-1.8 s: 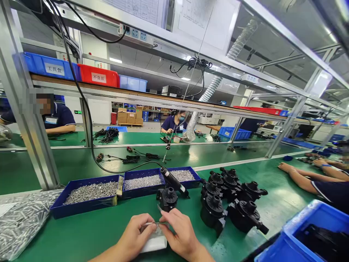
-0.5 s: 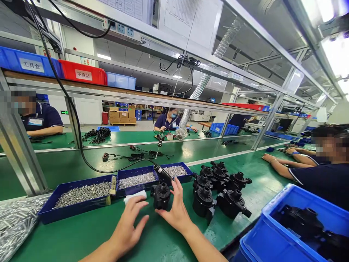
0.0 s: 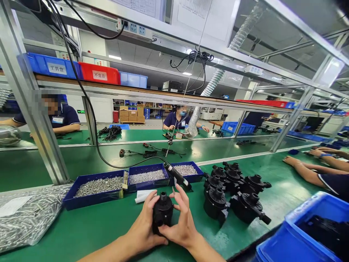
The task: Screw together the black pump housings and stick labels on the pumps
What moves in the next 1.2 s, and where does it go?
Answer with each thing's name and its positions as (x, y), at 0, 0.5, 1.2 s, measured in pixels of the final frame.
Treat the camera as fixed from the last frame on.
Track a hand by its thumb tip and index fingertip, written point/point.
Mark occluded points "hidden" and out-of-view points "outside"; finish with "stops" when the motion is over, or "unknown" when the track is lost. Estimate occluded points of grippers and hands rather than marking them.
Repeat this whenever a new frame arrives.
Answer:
black pump housing: (162, 212) (158, 204) (159, 203)
small silver label: hidden (170, 205) (164, 215)
left hand: (165, 244)/(159, 198) (164, 223)/(152, 189) (164, 224)/(154, 189)
right hand: (163, 218)/(174, 197) (176, 200)/(180, 185) (168, 210)/(173, 191)

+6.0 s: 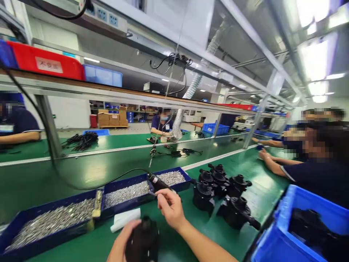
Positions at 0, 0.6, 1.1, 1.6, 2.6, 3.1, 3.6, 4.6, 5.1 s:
black pump housing: (143, 242) (131, 225) (130, 225) (131, 225) (138, 234) outside stops
white roll of labels: (125, 219) (125, 219) (125, 219) (125, 219) (125, 219) (128, 215) (133, 227) (132, 223) (130, 223)
left hand: (151, 249)/(147, 221) (135, 220)/(132, 211) (134, 218)/(132, 210) (135, 219)/(132, 210) (145, 251)/(140, 218) (124, 222)/(128, 220) (130, 228)/(134, 225) (122, 218)/(126, 220) (124, 215)/(126, 210)
right hand: (159, 195)/(156, 198) (139, 225)/(148, 232) (136, 227)/(145, 236) (136, 229)/(142, 238) (151, 209)/(141, 209) (140, 210)/(139, 212) (143, 223)/(140, 219) (141, 209)/(148, 218) (137, 210)/(142, 209)

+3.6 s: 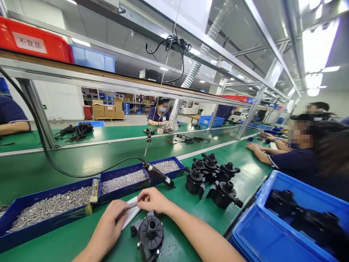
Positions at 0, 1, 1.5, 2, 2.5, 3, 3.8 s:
left hand: (128, 211)/(132, 209) (120, 203)/(124, 205) (121, 200)/(124, 196) (129, 203)/(125, 203) (127, 199)/(125, 208) (126, 198)/(125, 204) (126, 198)/(125, 203)
right hand: (140, 207)/(138, 204) (138, 195)/(145, 202) (134, 196)/(139, 195) (136, 192)/(138, 194) (138, 197)/(139, 203) (137, 197)/(138, 203) (139, 196)/(139, 178)

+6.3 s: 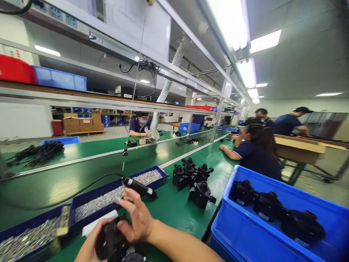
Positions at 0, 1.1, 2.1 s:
black pump housing: (112, 240) (113, 219) (113, 219)
small silver label: (116, 200) (121, 188) (122, 188)
left hand: (121, 248)/(115, 223) (108, 223)/(110, 214) (108, 223)/(110, 214)
right hand: (118, 228)/(121, 201) (122, 224)/(129, 187) (122, 220)/(128, 187)

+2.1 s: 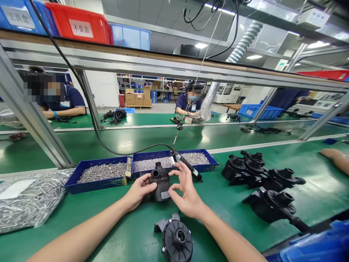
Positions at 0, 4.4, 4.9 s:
black pump housing: (161, 183) outside hidden
left hand: (158, 185)/(159, 177) (159, 196)/(162, 183) (160, 197)/(163, 184)
right hand: (170, 188)/(178, 162) outside (324, 227)/outside

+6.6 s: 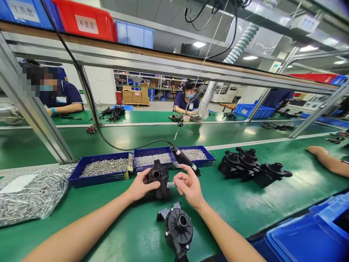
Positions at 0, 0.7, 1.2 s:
small silver label: (171, 185) (164, 191) (164, 190)
right hand: (177, 179)/(179, 168) (168, 186)/(171, 169) (168, 186)/(170, 169)

